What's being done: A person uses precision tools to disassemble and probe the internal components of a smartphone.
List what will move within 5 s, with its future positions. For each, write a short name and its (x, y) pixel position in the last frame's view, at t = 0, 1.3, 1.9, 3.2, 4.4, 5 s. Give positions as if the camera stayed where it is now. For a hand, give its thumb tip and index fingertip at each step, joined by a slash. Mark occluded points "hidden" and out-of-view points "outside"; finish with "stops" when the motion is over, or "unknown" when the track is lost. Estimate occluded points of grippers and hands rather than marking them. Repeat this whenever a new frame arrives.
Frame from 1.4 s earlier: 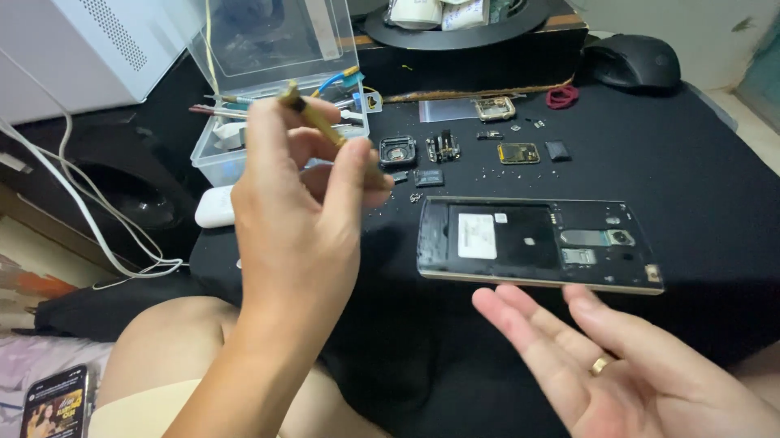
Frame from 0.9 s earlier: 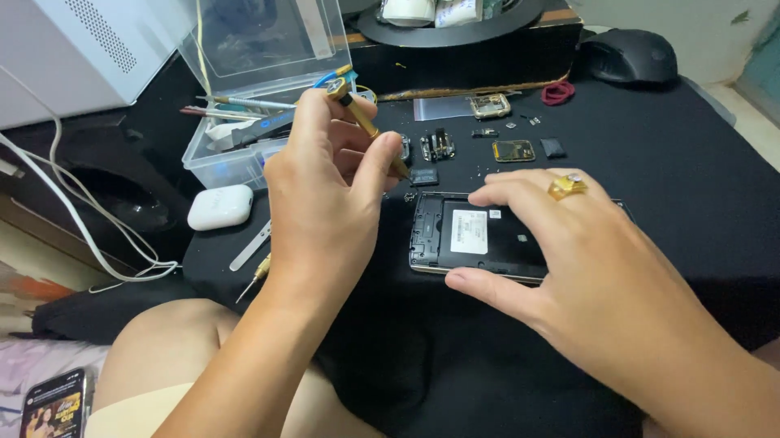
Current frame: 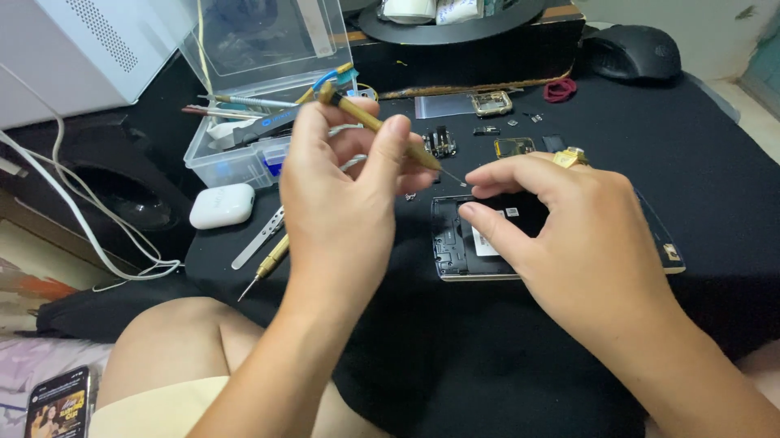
gold precision screwdriver: (383, 130) (378, 135) (388, 146) (418, 148) (359, 135) (356, 136)
left hand: (398, 127)/(374, 112) (398, 136)/(319, 52) (411, 147)/(352, 66) (423, 165)/(409, 66) (369, 141)/(312, 70) (362, 141)/(300, 72)
right hand: (473, 215)/(477, 184) (456, 311)/(459, 220) (458, 324)/(456, 232) (457, 324)/(464, 241) (458, 316)/(438, 232) (457, 317)/(443, 229)

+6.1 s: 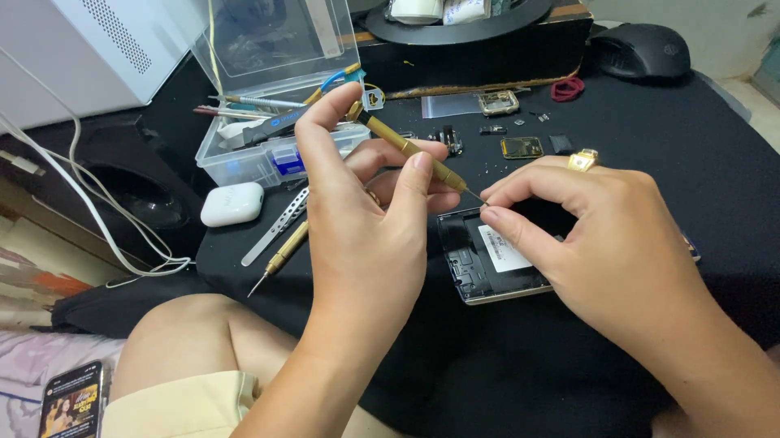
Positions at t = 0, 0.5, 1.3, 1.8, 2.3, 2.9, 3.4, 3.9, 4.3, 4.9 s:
gold precision screwdriver: (412, 152) (412, 152) (437, 163) (456, 167) (464, 160) (468, 164) (474, 166) (396, 156) stops
left hand: (426, 161)/(357, 89) (424, 158)/(356, 88) (448, 176)/(405, 71) (459, 187)/(450, 75) (467, 180)/(470, 76) (460, 177)/(473, 77) (477, 192)/(490, 81) (420, 161)/(341, 93) (424, 164)/(347, 102) (426, 162)/(347, 98)
right hand: (495, 219)/(495, 210) (498, 216)/(497, 209) (497, 227)/(497, 218) (496, 237)/(487, 224) (487, 239)/(480, 234) (487, 241)/(481, 231) (489, 243)/(481, 229) (490, 227)/(484, 213) (488, 229)/(486, 213) (487, 231)/(488, 219)

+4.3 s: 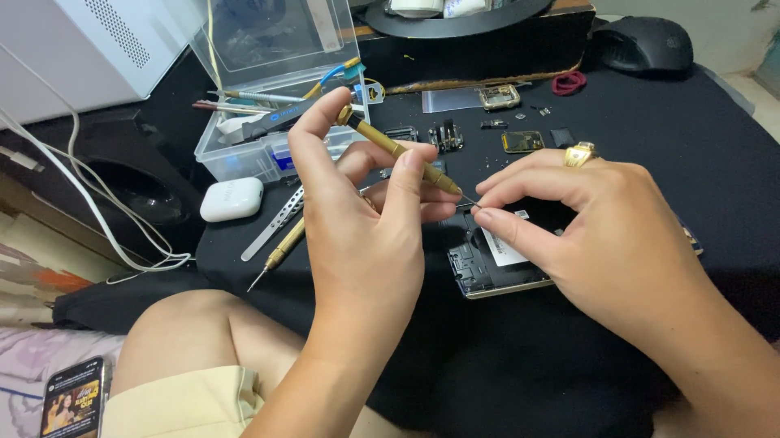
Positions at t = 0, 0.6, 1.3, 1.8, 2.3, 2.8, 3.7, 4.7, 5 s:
gold precision screwdriver: (400, 152) (401, 151) (379, 173) (398, 171) (449, 166) (445, 151) (447, 169) (415, 151) (422, 154)
left hand: (423, 156)/(345, 93) (426, 154)/(345, 88) (398, 180)/(326, 99) (416, 181)/(354, 88) (459, 184)/(456, 82) (451, 162)/(454, 75) (462, 183)/(452, 78) (431, 166)/(354, 72) (437, 172)/(367, 75)
right hand: (489, 223)/(486, 206) (488, 225)/(488, 212) (487, 226)/(492, 218) (486, 225)/(491, 220) (490, 229)/(487, 221) (488, 228)/(485, 222) (488, 234)/(491, 232) (482, 237)/(483, 226) (484, 234)/(484, 226)

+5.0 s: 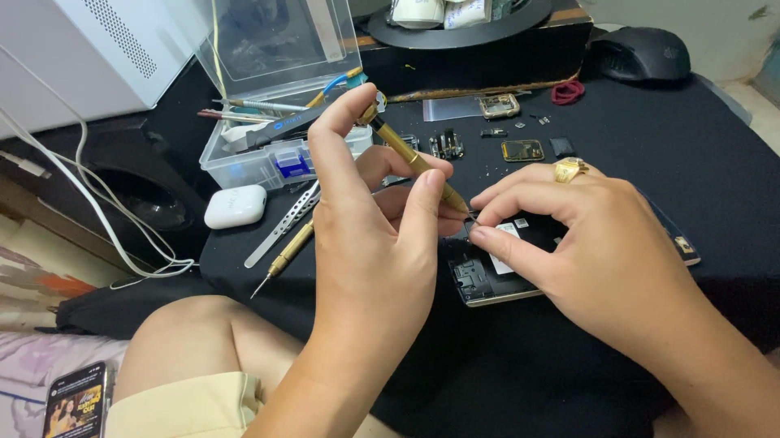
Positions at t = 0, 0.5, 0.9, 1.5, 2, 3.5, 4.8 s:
gold precision screwdriver: (419, 164) (426, 162) (416, 162) (415, 182) (443, 182) (444, 181) (368, 141)
left hand: (434, 181)/(366, 88) (438, 176)/(379, 79) (432, 174)/(364, 75) (428, 196)/(376, 94) (438, 201)/(428, 89) (439, 205)/(440, 94) (377, 156)/(324, 75)
right hand: (481, 241)/(481, 233) (484, 239)/(490, 236) (465, 310)/(460, 226) (461, 310)/(472, 230) (463, 313)/(470, 231) (464, 309)/(479, 242) (469, 308)/(475, 230)

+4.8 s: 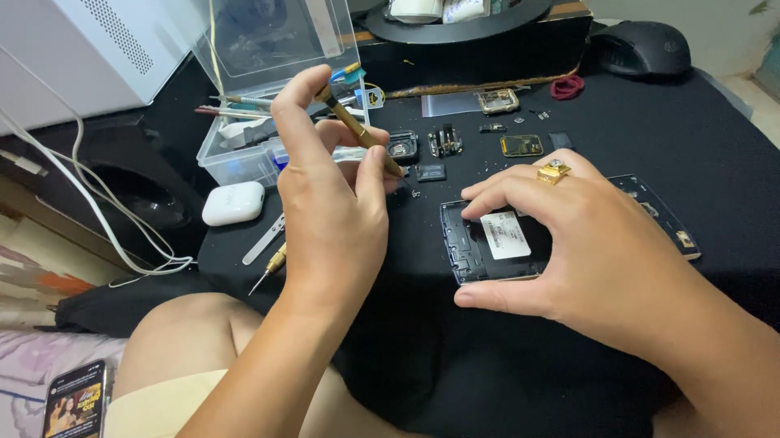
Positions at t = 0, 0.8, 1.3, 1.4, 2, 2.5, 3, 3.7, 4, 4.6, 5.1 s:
gold precision screwdriver: (366, 137) (368, 138) (352, 132) (356, 133) (361, 141) (359, 141) (402, 149) (416, 156) (417, 157) (398, 170) (429, 196)
left hand: (375, 153)/(320, 71) (376, 144)/(322, 69) (365, 136)/(304, 66) (368, 140)/(311, 71) (370, 142)/(317, 77) (369, 145)/(313, 82) (414, 148)/(348, 97) (429, 157)/(367, 101) (431, 157)/(368, 101) (417, 177)/(350, 91) (445, 201)/(390, 111)
right hand: (468, 305)/(474, 227) (464, 275)/(471, 212) (466, 268)/(471, 211) (467, 266)/(471, 211) (491, 232)/(484, 202) (499, 222)/(489, 201) (488, 230)/(492, 200) (497, 225)/(503, 218) (495, 227)/(503, 221) (471, 305)/(472, 216) (475, 306)/(467, 221)

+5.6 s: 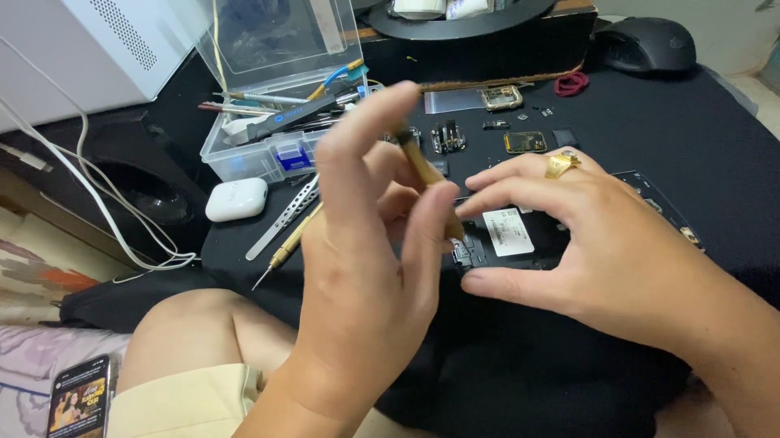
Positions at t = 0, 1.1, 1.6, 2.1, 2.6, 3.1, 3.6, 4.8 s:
gold precision screwdriver: (430, 178) (425, 176) (440, 195) (469, 195) (470, 203) (484, 201) (489, 200) (368, 149)
left hand: (438, 181)/(380, 86) (438, 181)/(383, 82) (450, 201)/(422, 104) (479, 209)/(483, 117) (494, 225)/(486, 115) (491, 225)/(507, 115) (479, 229)/(514, 111) (380, 158)/(324, 83)
right hand: (479, 291)/(476, 245) (477, 297)/(473, 252) (473, 310)/(468, 250) (473, 312)/(468, 238) (466, 312)/(477, 246) (468, 304)/(461, 224) (466, 286)/(477, 240) (470, 291)/(468, 236)

